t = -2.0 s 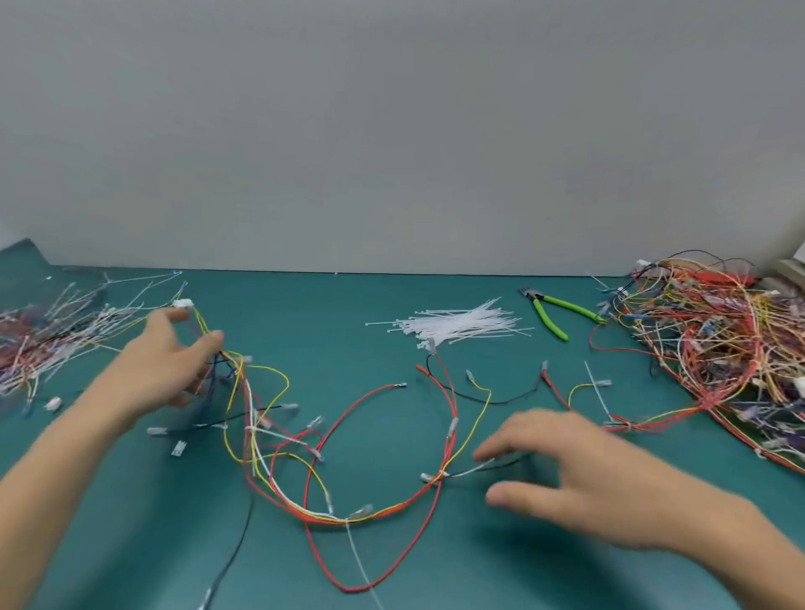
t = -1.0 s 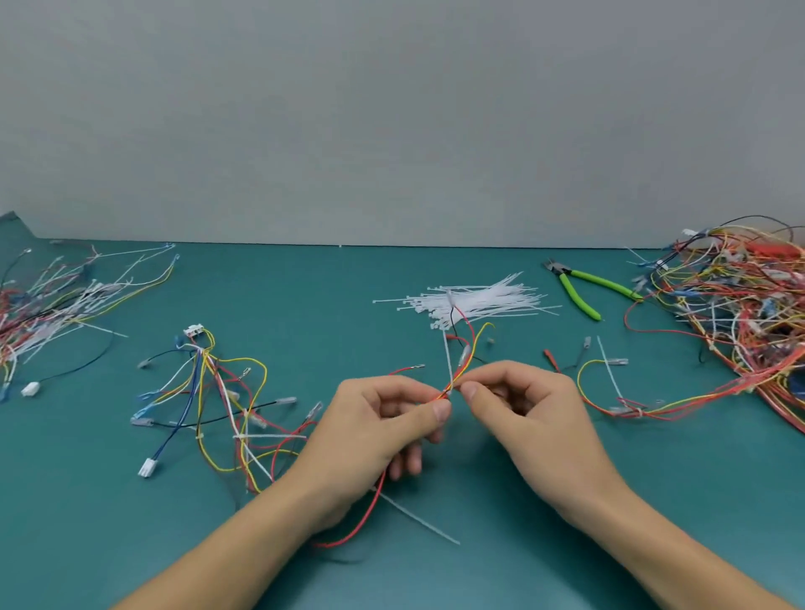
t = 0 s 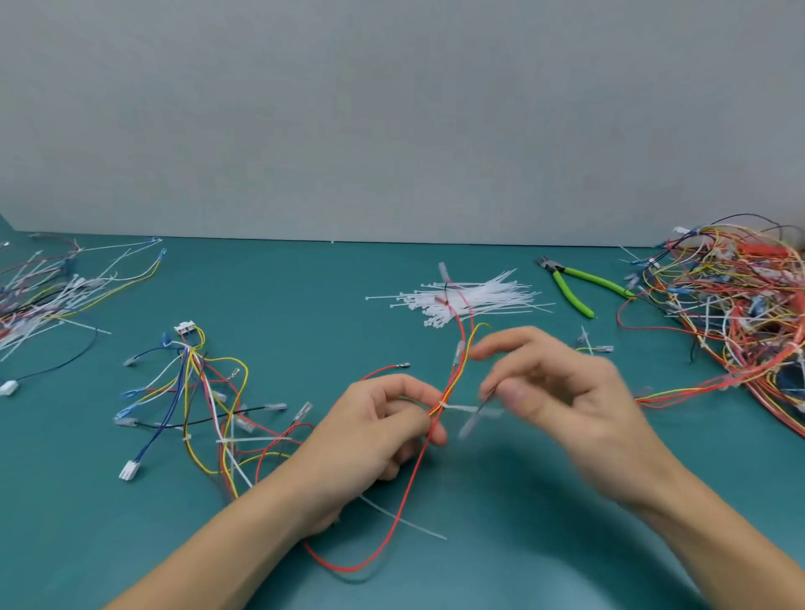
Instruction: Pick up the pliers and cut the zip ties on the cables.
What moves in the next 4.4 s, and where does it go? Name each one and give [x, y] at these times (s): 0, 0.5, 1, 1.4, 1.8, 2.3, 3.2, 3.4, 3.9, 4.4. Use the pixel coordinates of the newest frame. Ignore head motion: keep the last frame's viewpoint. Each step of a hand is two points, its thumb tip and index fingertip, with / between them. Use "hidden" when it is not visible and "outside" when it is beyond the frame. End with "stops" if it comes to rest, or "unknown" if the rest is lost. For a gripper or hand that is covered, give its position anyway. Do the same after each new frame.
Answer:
multicolored cable bundle with white connectors: [270, 459] [263, 461] [258, 445] [243, 431] [249, 432] [253, 422] [250, 422] [251, 420] [238, 417] [249, 433]
green-handled cutting pliers: [575, 282] [575, 282] [575, 282] [575, 282] [575, 282] [575, 282] [595, 230] [641, 116] [587, 243] [448, 405]
bunch of white zip ties: [465, 298] [465, 298] [465, 298] [445, 299] [417, 282] [465, 258] [487, 274] stops
red and yellow cable bundle: [679, 395] [720, 433] [793, 501] [793, 501] [793, 501] [793, 501] [793, 501] [793, 501] hidden hidden
left hand: [428, 420]/[444, 408] [473, 451]/[465, 468] [434, 403]/[429, 412] [438, 441]/[437, 454] [452, 419]/[453, 432] [443, 415]/[444, 431] [443, 408]/[432, 424] [440, 397]/[433, 407] [340, 320]/[343, 321] [378, 355]/[388, 349]

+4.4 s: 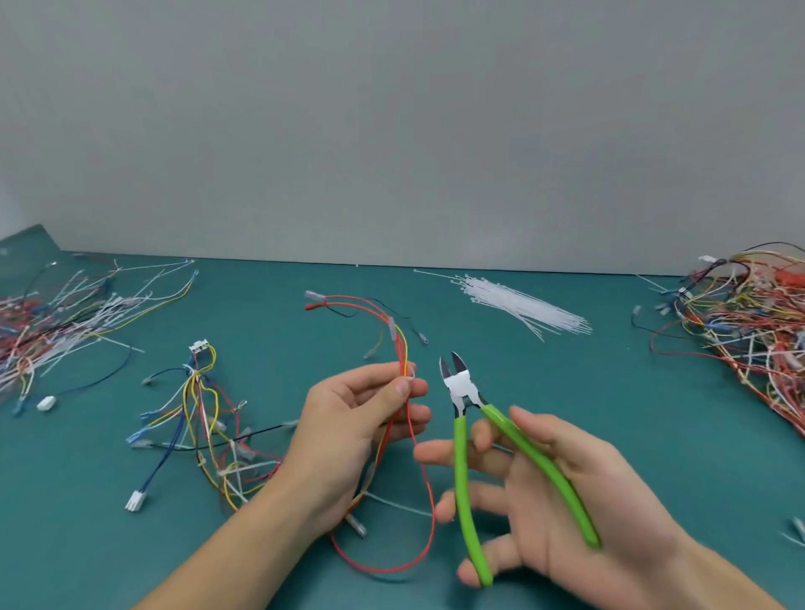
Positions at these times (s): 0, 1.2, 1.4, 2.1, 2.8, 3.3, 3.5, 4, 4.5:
multicolored cable bundle with white connectors: [277, 459] [271, 450] [267, 452] [277, 460] [293, 457] [325, 452] [334, 445] [354, 445] [327, 446]
green-handled cutting pliers: [491, 447] [460, 457] [457, 458] [466, 450] [480, 447] [544, 393] [574, 384] [600, 370] [474, 454]
left hand: [406, 384]/[415, 377] [419, 388]/[432, 364] [427, 388]/[431, 363] [419, 385]/[427, 369] [404, 380]/[394, 344] [436, 451]/[429, 409] [419, 464]/[421, 442] [400, 390]/[419, 393] [381, 371]/[398, 369]
right hand: [495, 415]/[474, 453] [472, 425]/[410, 465] [472, 426]/[413, 471] [476, 408]/[438, 454] [453, 495]/[445, 444] [511, 417]/[510, 368] [546, 396]/[532, 353] [560, 391]/[563, 356] [506, 473]/[439, 451]

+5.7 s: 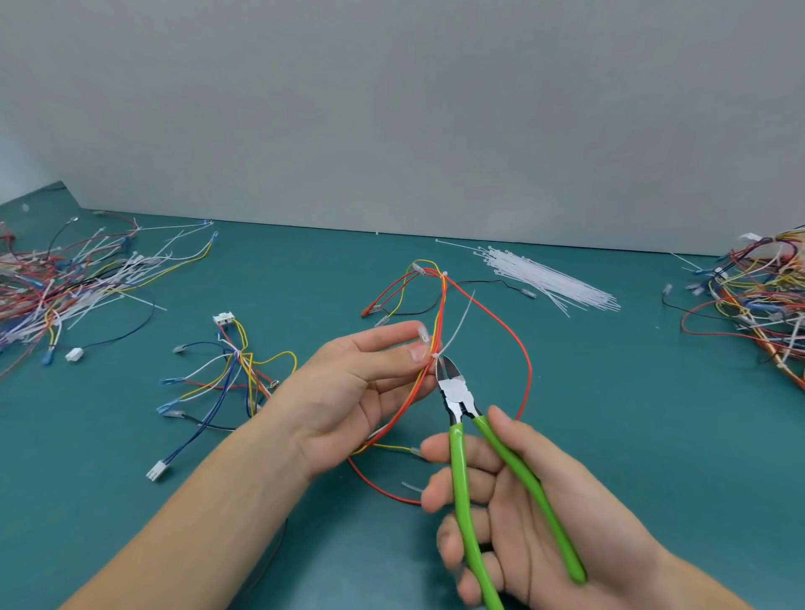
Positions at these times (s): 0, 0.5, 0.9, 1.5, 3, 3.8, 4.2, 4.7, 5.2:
multicolored cable bundle with white connectors: [371, 415] [380, 417] [382, 416] [384, 415] [419, 362] [434, 377] [440, 379] [456, 403] [453, 421]
green-handled cutting pliers: [484, 453] [490, 450] [492, 450] [496, 450] [605, 359] [614, 358] [595, 360] [568, 361] [567, 363]
left hand: [427, 357]/[429, 333] [436, 366]/[433, 334] [439, 368]/[435, 340] [438, 369]/[430, 341] [419, 364]/[421, 318] [463, 382]/[462, 365] [452, 358]/[459, 369] [472, 376]/[473, 403] [476, 382]/[487, 431]
right hand: [470, 411]/[403, 455] [475, 398]/[422, 441] [482, 398]/[431, 438] [506, 381]/[472, 419] [581, 352]/[557, 318] [595, 347]/[565, 315] [556, 375]/[552, 351] [510, 401]/[523, 376] [512, 396]/[524, 378]

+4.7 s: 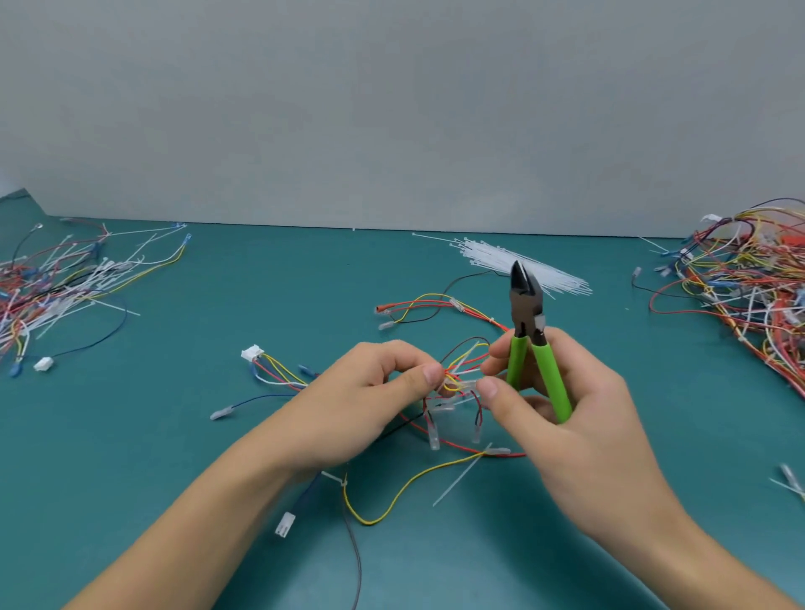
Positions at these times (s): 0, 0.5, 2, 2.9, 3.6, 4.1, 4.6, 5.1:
multicolored cable bundle with white connectors: [428, 390] [425, 407] [431, 402] [428, 399] [429, 399] [431, 404] stops
green-handled cutting pliers: [532, 342] [531, 344] [540, 348] [537, 348] [533, 350] [525, 352] [513, 358] [526, 356]
left hand: [442, 362]/[446, 389] [446, 367]/[459, 416] [443, 414]/[447, 411] [441, 364]/[453, 380] [459, 389]/[465, 379] [454, 387]/[466, 385] [459, 395]/[468, 399] [453, 381]/[468, 392]
right hand: [479, 384]/[490, 359] [481, 379]/[490, 361] [488, 384]/[496, 349] [483, 383]/[495, 354] [482, 388]/[488, 362] [472, 396]/[481, 368] [469, 403]/[469, 385] [468, 404]/[477, 382]

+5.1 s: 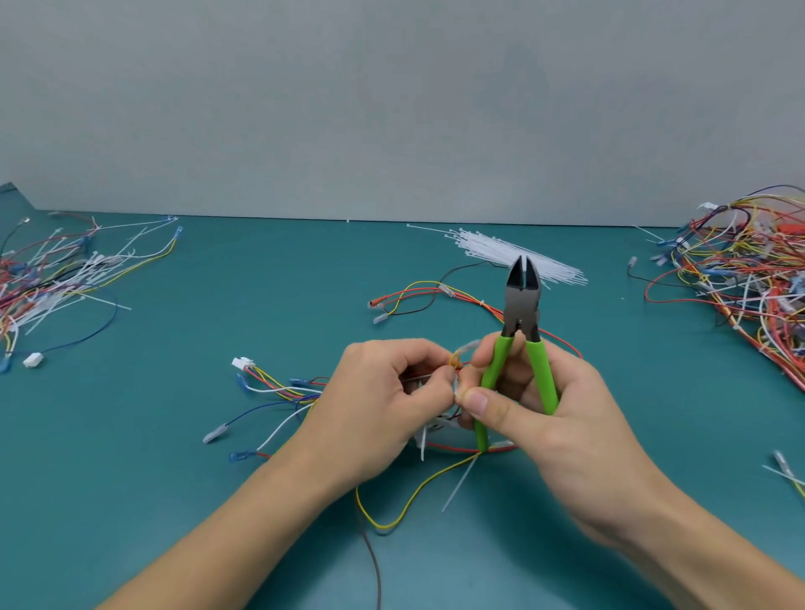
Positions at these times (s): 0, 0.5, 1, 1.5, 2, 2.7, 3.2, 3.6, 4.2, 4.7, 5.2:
multicolored cable bundle with white connectors: [421, 396] [422, 399] [425, 417] [414, 421] [418, 413] [416, 411] [419, 409] [419, 408] [429, 400] stops
green-handled cutting pliers: [519, 346] [530, 336] [504, 365] [507, 398] [530, 352] [522, 366] [522, 364] [534, 363] [557, 362] [558, 358] [563, 347]
left hand: [447, 372]/[462, 383] [440, 360]/[446, 387] [461, 400]/[440, 433] [451, 400]/[455, 435] [466, 402]/[457, 400] [458, 404]/[449, 399] [467, 400]/[451, 397] [453, 411]/[456, 402] [462, 399]/[466, 378] [458, 399]/[460, 407] [467, 397]/[460, 398]
right hand: [462, 395]/[471, 373] [481, 368]/[484, 347] [469, 385]/[473, 380] [464, 403]/[470, 409] [473, 373]/[474, 391] [467, 386]/[469, 397] [464, 383]/[465, 397] [474, 386]/[472, 399] [500, 365]/[493, 375] [494, 359]/[492, 370] [509, 347]/[505, 343]

